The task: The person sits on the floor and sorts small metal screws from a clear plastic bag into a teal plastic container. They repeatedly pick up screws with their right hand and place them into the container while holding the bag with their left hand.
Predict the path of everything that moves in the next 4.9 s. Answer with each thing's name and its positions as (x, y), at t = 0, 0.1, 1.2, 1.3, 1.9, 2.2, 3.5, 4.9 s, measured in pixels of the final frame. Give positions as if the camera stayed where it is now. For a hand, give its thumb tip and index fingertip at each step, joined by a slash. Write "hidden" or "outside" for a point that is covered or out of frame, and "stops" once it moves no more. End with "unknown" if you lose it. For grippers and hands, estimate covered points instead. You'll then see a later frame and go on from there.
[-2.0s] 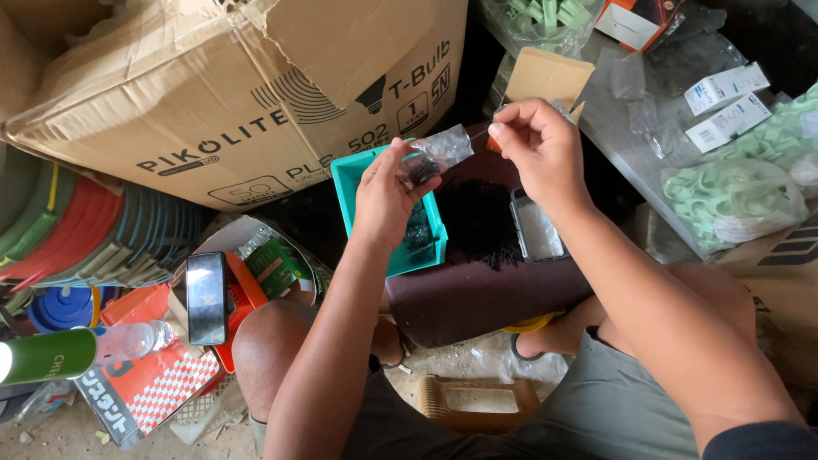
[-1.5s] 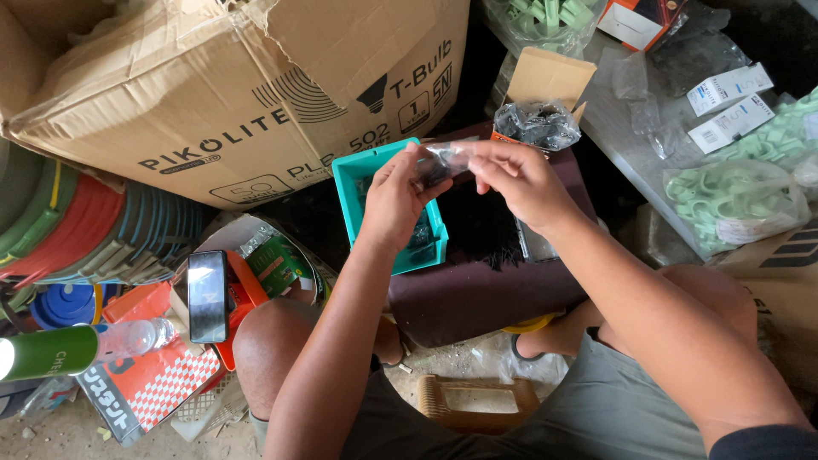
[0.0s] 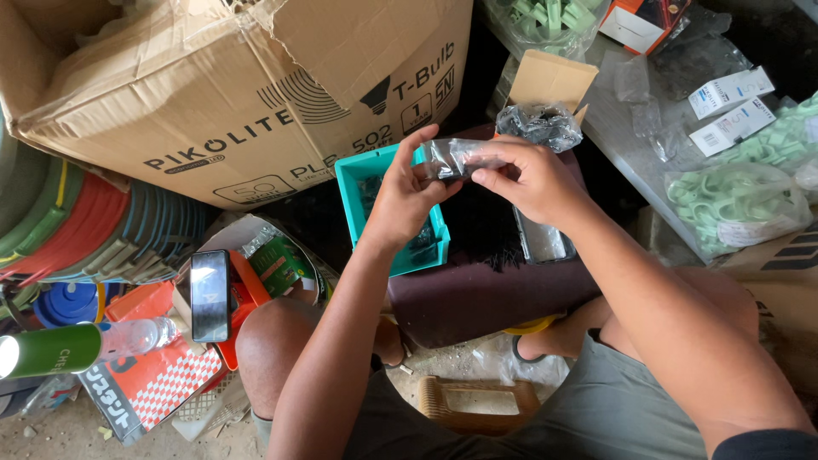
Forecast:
small clear plastic bag of black screws: (454, 158) (455, 159) (438, 152) (438, 152) (440, 151) (439, 151) (451, 164) (444, 152)
thin black screw: hidden hidden hidden hidden (474, 196) (484, 151) hidden hidden
left hand: (440, 187)/(435, 128) (444, 189)/(443, 133) (409, 151)/(421, 140) (409, 150)/(421, 139) (408, 146)/(421, 140) (406, 146)/(418, 141) (427, 152)/(442, 149) (403, 146)/(421, 146)
right hand: (472, 173)/(467, 155) (475, 169)/(467, 153) (484, 223)/(487, 223) (486, 222)/(488, 224) (483, 198)/(475, 193) (494, 146)/(492, 137) (462, 179)/(446, 160) (470, 229)/(464, 224)

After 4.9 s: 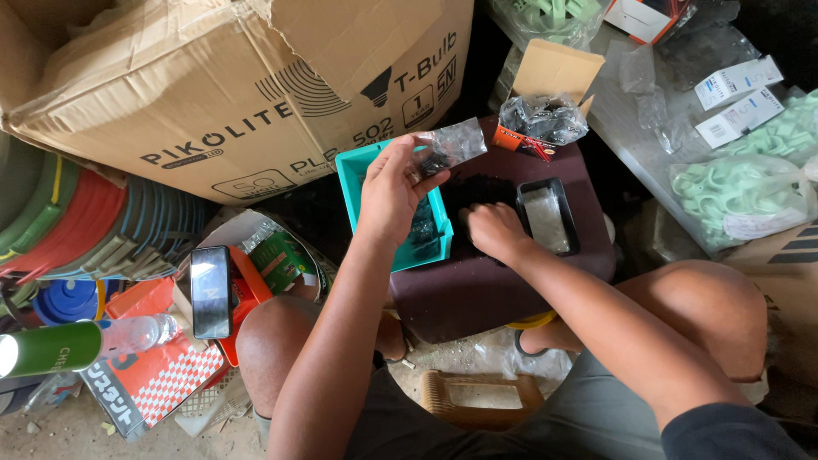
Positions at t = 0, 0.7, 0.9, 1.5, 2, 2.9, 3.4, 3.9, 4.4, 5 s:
small clear plastic bag of black screws: (449, 146) (445, 145) (448, 145) (456, 149) (459, 154) (459, 161) (447, 148) stops
left hand: (407, 140)/(425, 139) (404, 139)/(422, 141) (407, 139)/(425, 141) (418, 143)/(436, 143) (424, 143)/(442, 141) (429, 147)/(448, 141) (407, 137)/(428, 136) (402, 138)/(423, 137) stops
right hand: (473, 224)/(467, 219) (483, 152)/(480, 149) (509, 124)/(504, 119) (494, 142)/(485, 135) (495, 145)/(478, 136) (472, 174)/(467, 167) (493, 155)/(492, 152) (466, 228)/(465, 228) (473, 231)/(461, 227) (479, 213)/(473, 207)

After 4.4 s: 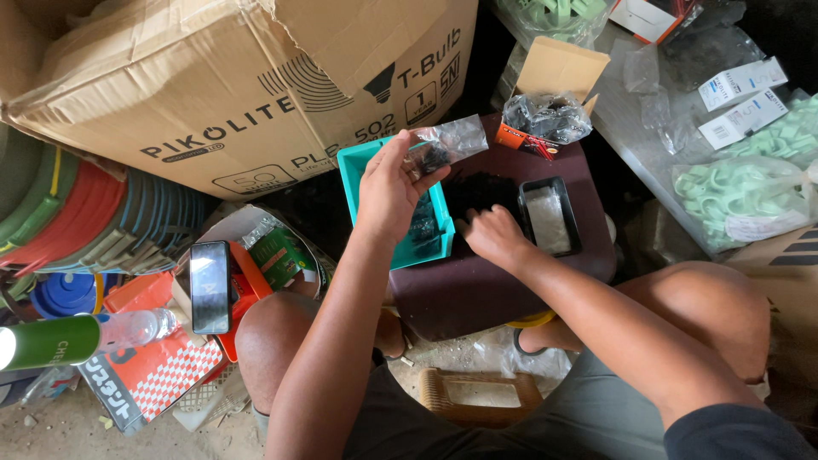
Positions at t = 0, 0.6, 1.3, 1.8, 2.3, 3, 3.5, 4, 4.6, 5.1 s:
small clear plastic bag of black screws: (447, 143) (449, 144) (450, 144) (456, 147) (452, 151) (460, 148) (467, 149) (466, 148) (472, 154) (477, 154)
left hand: (402, 132)/(425, 132) (403, 133)/(426, 131) (406, 133)/(428, 130) (418, 136)/(436, 134) (421, 141)/(441, 137) (424, 139)/(443, 134) (453, 150)/(453, 138) (445, 148)/(450, 143) (462, 154)/(464, 147) (469, 158)/(469, 146)
right hand: (474, 228)/(463, 224) (481, 211)/(475, 204) (513, 122)/(518, 107) (502, 140)/(487, 130) (473, 164)/(458, 139) (481, 163)/(478, 143) (482, 171)/(480, 149) (483, 163)/(482, 140) (484, 163)/(480, 152) (485, 154)/(480, 143)

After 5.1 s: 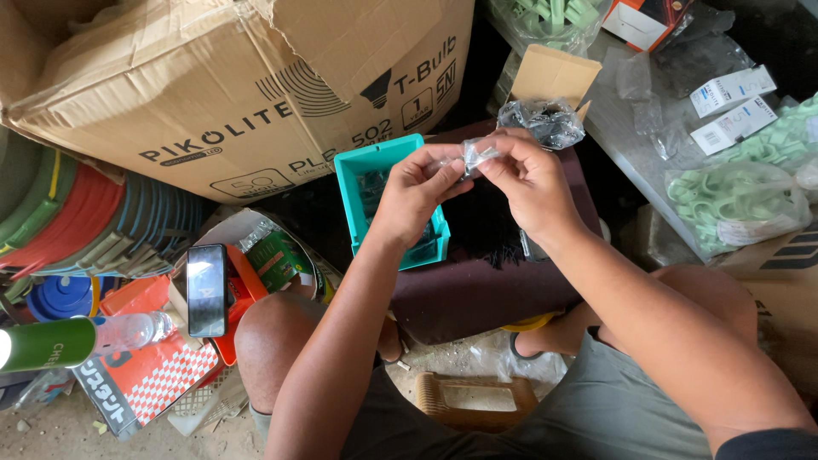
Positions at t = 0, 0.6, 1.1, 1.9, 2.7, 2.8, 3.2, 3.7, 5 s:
small clear plastic bag of black screws: (470, 157) (468, 153) (459, 147) (441, 142) (439, 143) (439, 143) (436, 142) (442, 144) (445, 156)
thin black screw: hidden hidden hidden hidden hidden hidden (469, 185) (491, 127) hidden
left hand: (463, 161)/(463, 150) (451, 156)/(456, 147) (423, 141)/(441, 138) (401, 136)/(419, 133) (402, 136)/(418, 133) (402, 136)/(417, 133) (398, 133)/(417, 132) (402, 136)/(420, 136) (421, 144)/(441, 142)
right hand: (478, 158)/(474, 147) (473, 163)/(471, 146) (488, 159)/(487, 160) (459, 251)/(459, 227) (471, 214)/(475, 208) (473, 208)/(474, 203) (474, 187)/(474, 181) (507, 120)/(512, 106) (469, 173)/(451, 151)

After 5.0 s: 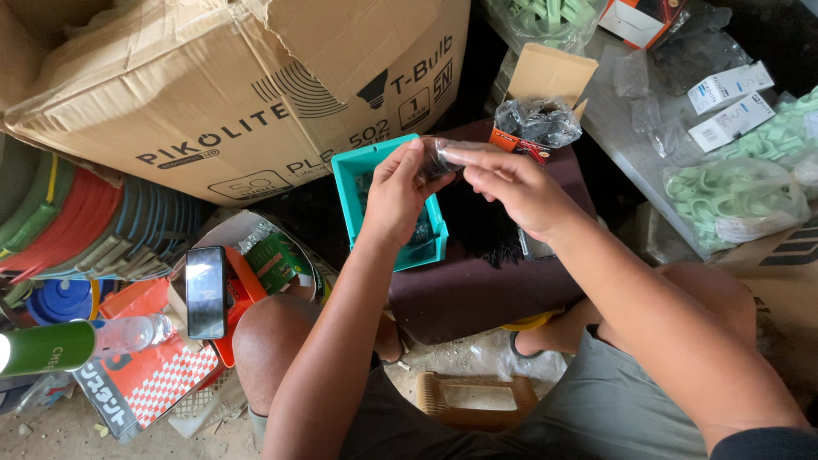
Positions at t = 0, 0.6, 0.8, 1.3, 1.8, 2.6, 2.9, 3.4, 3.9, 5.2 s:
thin black screw: hidden hidden hidden hidden hidden hidden hidden (467, 162) (492, 135) hidden
left hand: (417, 144)/(437, 142) (400, 136)/(421, 133) (401, 135)/(421, 135) (399, 134)/(420, 133) (398, 133)/(420, 132) (397, 134)/(419, 132) (396, 133)/(418, 132) (395, 133)/(415, 131) (406, 136)/(427, 135) (414, 139)/(433, 137)
right hand: (466, 172)/(448, 151) (492, 142)/(488, 137) (466, 189)/(469, 192) (466, 232)/(467, 235) (470, 235)/(465, 235) (467, 246)/(467, 250) (471, 237)/(473, 239) (474, 167)/(470, 159) (504, 132)/(506, 123) (505, 138)/(487, 129)

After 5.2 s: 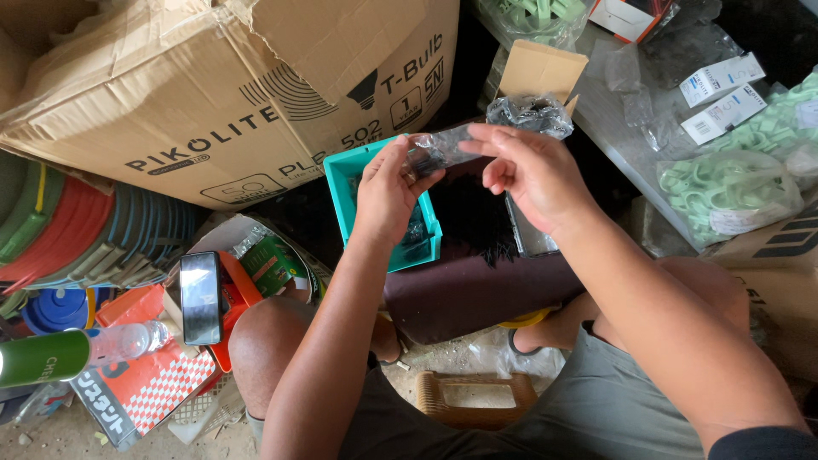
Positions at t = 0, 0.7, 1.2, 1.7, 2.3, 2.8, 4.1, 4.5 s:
left hand: (403, 139)/(422, 136) (411, 142)/(433, 138) (413, 143)/(436, 137) (390, 137)/(414, 132) (388, 136)/(410, 133) (387, 134)/(409, 131) (397, 138)/(421, 132) (407, 141)/(429, 135)
right hand: (493, 136)/(475, 127) (465, 171)/(453, 143) (465, 166)/(455, 151) (484, 143)/(485, 144) (461, 240)/(468, 243) (470, 221)/(468, 218) (492, 134)/(490, 122) (493, 144)/(471, 134)

